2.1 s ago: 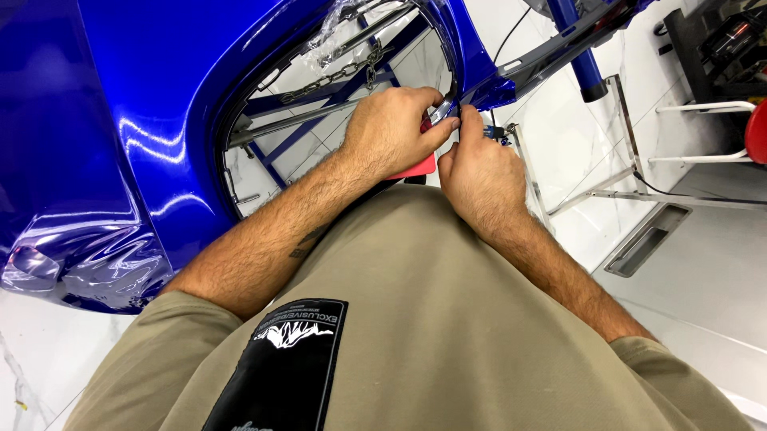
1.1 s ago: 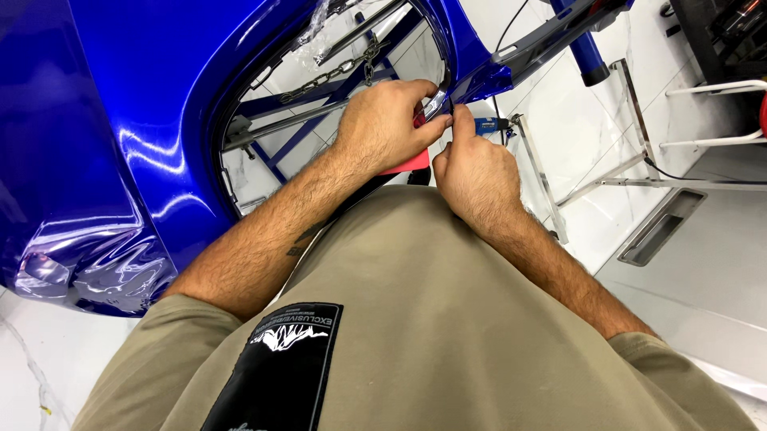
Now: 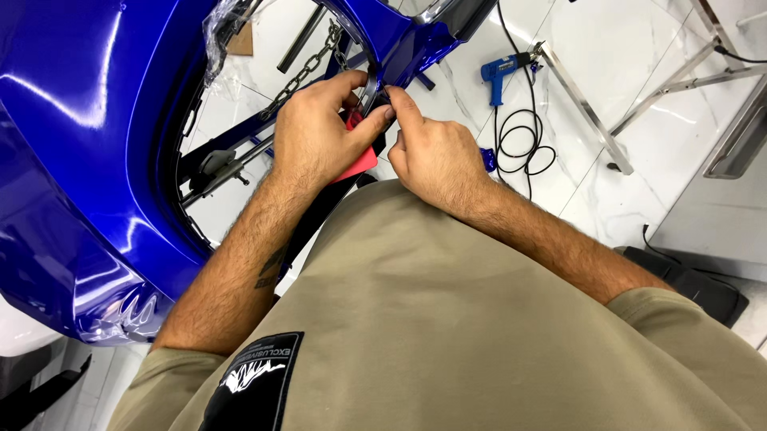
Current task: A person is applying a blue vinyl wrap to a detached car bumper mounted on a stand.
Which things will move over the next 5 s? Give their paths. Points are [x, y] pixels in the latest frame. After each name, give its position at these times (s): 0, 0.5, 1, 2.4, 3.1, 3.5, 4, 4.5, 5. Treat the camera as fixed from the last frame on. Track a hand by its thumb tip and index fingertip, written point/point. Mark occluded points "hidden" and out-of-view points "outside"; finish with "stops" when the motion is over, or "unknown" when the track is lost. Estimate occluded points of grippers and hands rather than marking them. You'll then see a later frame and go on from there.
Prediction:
red squeegee card: [358, 159] [353, 160] [348, 149] [383, 146] [380, 139] [391, 136] [394, 133] [395, 130] [402, 143]
black craft knife: hidden hidden [479, 98] outside [495, 33] [492, 29] [493, 18] stops
left hand: [387, 113]/[366, 83] [381, 112]/[364, 85] [353, 96]/[350, 85] [369, 97]/[359, 91] [373, 85]/[371, 88] [366, 84]/[358, 79] [372, 81]/[368, 80] [366, 84]/[365, 82] [378, 112]/[377, 110]
right hand: [409, 144]/[393, 91] [409, 139]/[396, 87] [479, 128]/[468, 71] [532, 14]/outside [507, 52]/[484, 38] [507, 47]/[485, 35] [508, 35]/[485, 24] [516, 35]/[492, 25] [510, 38]/[492, 30]

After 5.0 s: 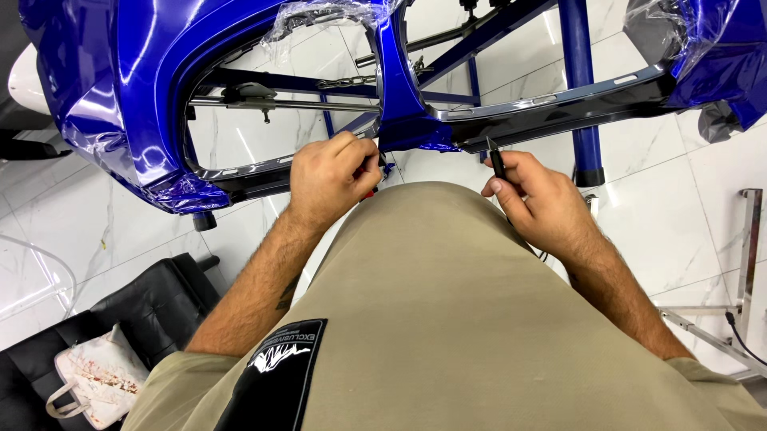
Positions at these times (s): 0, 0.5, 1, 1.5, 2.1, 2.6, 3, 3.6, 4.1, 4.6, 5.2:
red squeegee card: [372, 190] [359, 217] [343, 249] [352, 247] [278, 180] [298, 152] [318, 158] [310, 158] [312, 161] [306, 157] [317, 174]
black craft knife: [497, 163] [448, 176] [436, 193] [442, 208] [484, 158] [439, 169] [405, 178] [400, 174] [413, 162] [445, 178] [459, 160]
left hand: [373, 156]/[371, 155] [378, 177]/[376, 177] [364, 202]/[367, 202] [374, 199]/[359, 198] [322, 134]/[308, 127] [335, 104]/[365, 110] [365, 115]/[380, 124] [361, 118]/[376, 122] [363, 121]/[374, 123] [354, 114]/[370, 116] [347, 128]/[371, 137]
right hand: [498, 182]/[490, 166] [440, 187]/[432, 176] [405, 203]/[395, 179] [407, 219]/[408, 220] [438, 146]/[468, 132] [426, 174]/[440, 133] [394, 181]/[436, 125] [380, 175]/[436, 124] [390, 161]/[439, 120] [433, 169]/[473, 137] [436, 137]/[445, 143]

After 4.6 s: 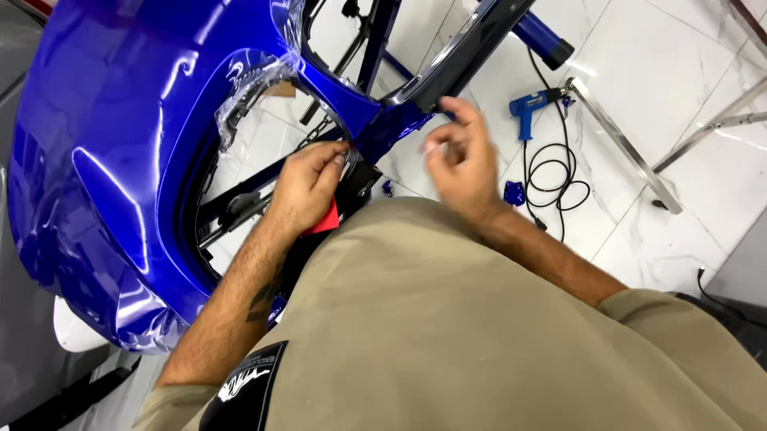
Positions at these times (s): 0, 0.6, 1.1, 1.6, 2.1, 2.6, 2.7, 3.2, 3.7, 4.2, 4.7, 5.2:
red squeegee card: [325, 219] [344, 225] [317, 194] [323, 197] [332, 190] [298, 202] [364, 221] [412, 180] [395, 169] [404, 158] [404, 149] [399, 144]
black craft knife: [448, 150] [447, 127] [459, 118] [446, 140] [466, 88] [465, 123] [465, 131] [464, 168] [431, 153] [426, 180] hidden hidden
left hand: [337, 157]/[351, 149] [341, 170]/[365, 163] [388, 172]/[401, 130] [392, 174]/[402, 126] [396, 172]/[403, 118] [376, 172]/[392, 159] [338, 162]/[361, 154] [316, 161]/[334, 159] [383, 167]/[372, 186] [400, 167]/[383, 183] [387, 171]/[357, 159] [374, 167]/[360, 160]
right hand: [432, 150]/[446, 100] [415, 125]/[425, 123] [420, 122]/[424, 106] [419, 130]/[410, 121] [445, 77]/[434, 51] [440, 106]/[435, 98] [412, 171]/[415, 163] [419, 172]/[425, 181] [405, 155]/[416, 181] [397, 192]/[408, 124] [397, 175]/[411, 140] [393, 164]/[405, 141]

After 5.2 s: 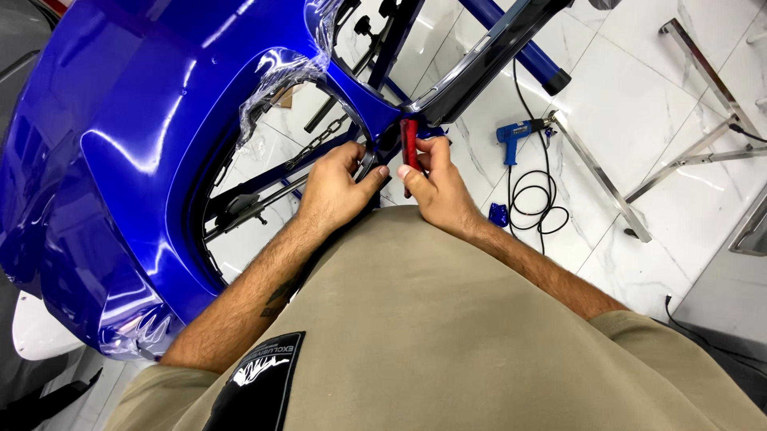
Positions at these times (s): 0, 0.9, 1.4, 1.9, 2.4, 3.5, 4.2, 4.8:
red squeegee card: [409, 150] [411, 143] [403, 179] [349, 190] [351, 191] [353, 195] stops
black craft knife: hidden hidden hidden [433, 177] [460, 154] [444, 128] [446, 128] [438, 139]
left hand: [383, 169]/[369, 163] [381, 174]/[374, 163] [342, 173]/[363, 170] [344, 172]/[344, 190] [341, 172]/[338, 189] [338, 180]/[341, 195] stops
right hand: [403, 167]/[414, 148] [403, 165]/[418, 145] [402, 219]/[412, 156] [411, 187]/[418, 127] [456, 160]/[454, 144] [451, 136]/[440, 125] [454, 132]/[444, 126] [443, 147]/[448, 146]

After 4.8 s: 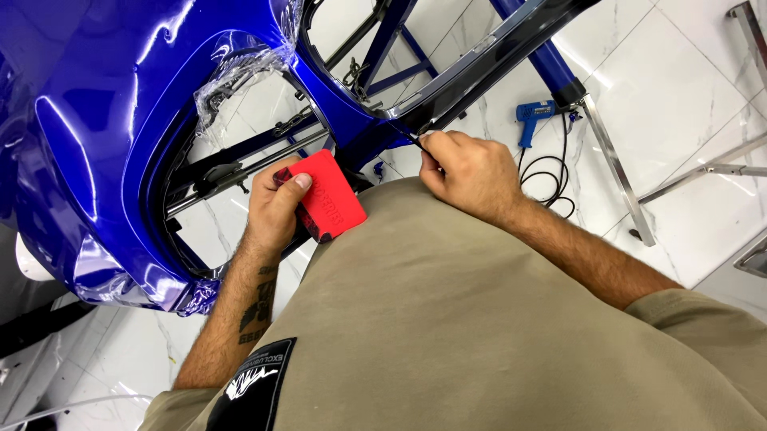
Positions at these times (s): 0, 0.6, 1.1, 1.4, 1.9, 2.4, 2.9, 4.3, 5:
black craft knife: [421, 145] [412, 143] [412, 140] [414, 140] [415, 146] [416, 151] [411, 154] [417, 119] [423, 107]
right hand: [426, 154]/[431, 154] [416, 156]/[425, 164] [415, 149]/[421, 155] [415, 151]/[422, 157] [418, 156]/[423, 161] [420, 164]/[425, 172] [417, 170]/[422, 170] [405, 132]/[410, 128] [411, 116]/[413, 115]

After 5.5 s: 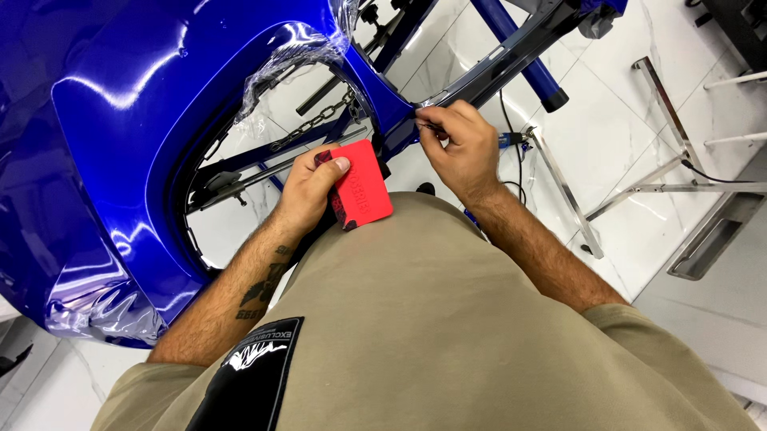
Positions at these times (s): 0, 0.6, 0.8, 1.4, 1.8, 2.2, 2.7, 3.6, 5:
red squeegee card: [357, 184] [356, 185] [354, 185] [356, 184] [355, 183] [356, 180] [325, 180] [313, 184] [410, 254]
black craft knife: [439, 132] [441, 127] [461, 115] [461, 123] [446, 118] [462, 124] [434, 170] [435, 171] [471, 140]
left hand: [349, 162]/[349, 177] [349, 162]/[348, 178] [347, 162]/[346, 175] [347, 162]/[346, 178] [348, 160]/[347, 178] [349, 156]/[345, 171] [316, 156]/[312, 169] [290, 172]/[293, 169] [419, 213]/[419, 197]
right hand: [422, 120]/[416, 115] [428, 121]/[420, 115] [444, 112]/[455, 105] [436, 125]/[447, 127] [427, 127]/[438, 121] [433, 124]/[459, 115] [433, 163]/[425, 125] [431, 171]/[403, 146] [442, 137]/[450, 136]

